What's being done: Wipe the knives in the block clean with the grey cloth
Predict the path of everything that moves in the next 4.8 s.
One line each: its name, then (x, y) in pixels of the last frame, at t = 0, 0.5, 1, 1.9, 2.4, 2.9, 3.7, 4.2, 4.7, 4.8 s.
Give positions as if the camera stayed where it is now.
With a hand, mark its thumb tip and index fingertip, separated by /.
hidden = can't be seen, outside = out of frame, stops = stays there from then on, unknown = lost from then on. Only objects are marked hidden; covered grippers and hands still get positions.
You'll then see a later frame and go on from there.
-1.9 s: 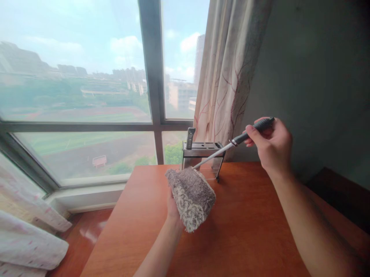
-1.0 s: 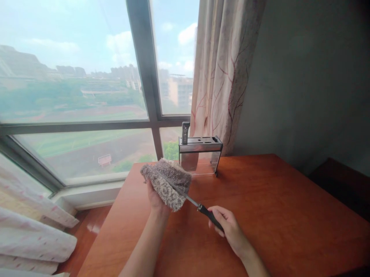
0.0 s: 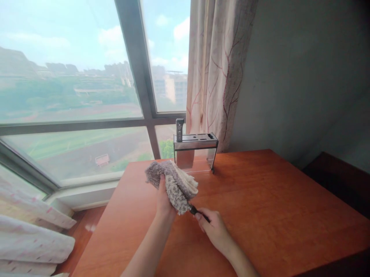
grey fluffy cloth: (173, 184) (152, 179) (179, 185) (163, 178) (165, 179) (167, 175) (166, 174) (158, 181) (157, 183) (157, 184)
honing steel with black handle: (190, 208) (186, 206) (195, 207) (190, 198) (195, 194) (200, 189) (199, 191) (188, 200) stops
left hand: (164, 176)/(172, 173) (140, 173)/(152, 164) (169, 177)/(178, 174) (151, 174)/(159, 167) (154, 173)/(161, 167) (152, 174)/(162, 164) (156, 173)/(162, 167) (145, 175)/(161, 170) unknown
right hand: (197, 214)/(194, 221) (202, 213)/(200, 224) (201, 209)/(197, 221) (213, 203)/(206, 205) (226, 198)/(218, 202) (225, 196)/(225, 194) (224, 197)/(222, 195) (214, 202)/(211, 211) (212, 207)/(207, 206) (215, 203)/(207, 207)

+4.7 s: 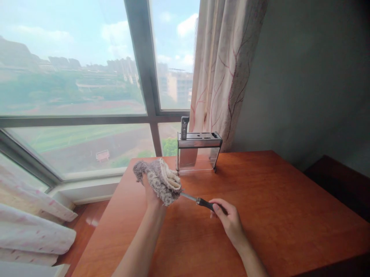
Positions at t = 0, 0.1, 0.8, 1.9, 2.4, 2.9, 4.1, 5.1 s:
grey fluffy cloth: (161, 180) (161, 180) (184, 180) (193, 182) (203, 187) (173, 174) (165, 172) (183, 178)
honing steel with black handle: (190, 197) (191, 198) (201, 198) (206, 194) (211, 194) (199, 193) (198, 193) (206, 193)
right hand: (215, 205)/(210, 205) (218, 202)/(209, 205) (215, 204)/(208, 211) (223, 199)/(215, 204) (219, 202)/(216, 197) (228, 200)/(221, 201) (230, 200)/(222, 202) (194, 222)/(195, 197)

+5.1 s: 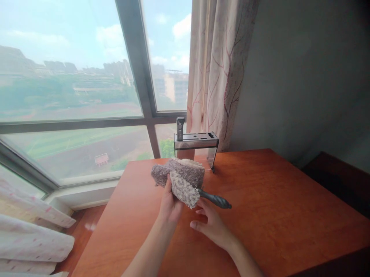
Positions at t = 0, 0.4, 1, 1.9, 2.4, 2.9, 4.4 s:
grey fluffy cloth: (180, 179) (196, 177) (212, 176) (206, 183) (211, 182) (207, 186) hidden
honing steel with black handle: (203, 194) (225, 177) (237, 164) (218, 156) (222, 161) (219, 157) (217, 156)
left hand: (171, 176)/(176, 170) (191, 185)/(193, 178) (200, 201)/(200, 194) (206, 214)/(204, 217) (206, 215)/(208, 221) (208, 217)/(207, 220) (200, 204)/(200, 216)
right hand: (192, 224)/(193, 199) (202, 186)/(202, 175) (219, 175)/(218, 169) (209, 176)/(208, 174) (220, 173)/(212, 173) (211, 177)/(210, 174) unknown

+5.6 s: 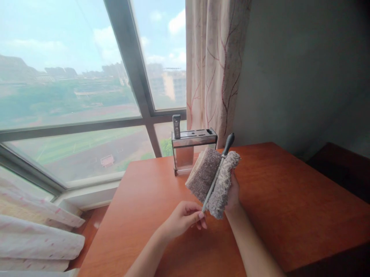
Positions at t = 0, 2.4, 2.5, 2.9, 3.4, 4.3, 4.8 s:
honing steel with black handle: (217, 175) (212, 178) stops
left hand: (205, 215)/(207, 224) (196, 196)/(192, 200) (196, 197)/(191, 200) (196, 197)/(194, 205) (196, 196)/(196, 199) (192, 194)/(193, 200) (195, 198)/(192, 199)

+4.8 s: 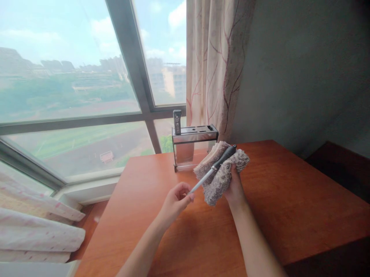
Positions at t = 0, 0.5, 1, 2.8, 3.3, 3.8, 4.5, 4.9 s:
grey fluffy cloth: (220, 171) (219, 171) (221, 172) hidden (227, 168) (230, 171) stops
honing steel with black handle: (209, 175) (207, 179) (209, 178) (208, 181) (205, 178) (209, 181) (208, 181) (211, 189)
left hand: (194, 194)/(191, 195) (194, 192)/(195, 203) (197, 196)/(191, 196) (193, 193)/(196, 202) (189, 192)/(189, 195) (191, 194)/(190, 198) (190, 192)/(189, 196) (199, 197)/(199, 209)

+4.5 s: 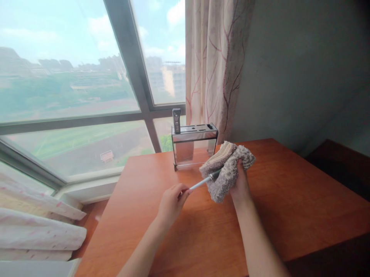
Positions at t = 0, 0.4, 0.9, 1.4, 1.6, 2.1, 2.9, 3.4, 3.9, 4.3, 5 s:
grey fluffy cloth: (227, 169) (228, 171) (223, 170) (225, 173) (221, 173) (220, 171) (218, 172) (218, 172) (215, 176) (211, 180) (212, 181)
honing steel with black handle: (208, 179) (210, 188) (205, 180) (210, 189) (207, 188) (205, 185) (204, 183) (205, 182) (202, 190) stops
left hand: (189, 191)/(189, 195) (199, 196)/(198, 207) (191, 191)/(190, 194) (200, 196)/(203, 207) (202, 197)/(202, 205) (199, 197)/(199, 202) (199, 196)/(197, 199) (198, 196)/(197, 200) (198, 196)/(200, 206) (199, 195)/(203, 202) (198, 195)/(203, 209)
right hand: (239, 160)/(230, 155) (245, 162)/(229, 157) (232, 161)/(227, 157) (241, 162)/(222, 157) (237, 163)/(222, 158) (229, 163)/(226, 157) (224, 164)/(223, 161) (227, 165)/(223, 162) (226, 169)/(219, 161) (218, 171)/(215, 166) (220, 172)/(216, 167)

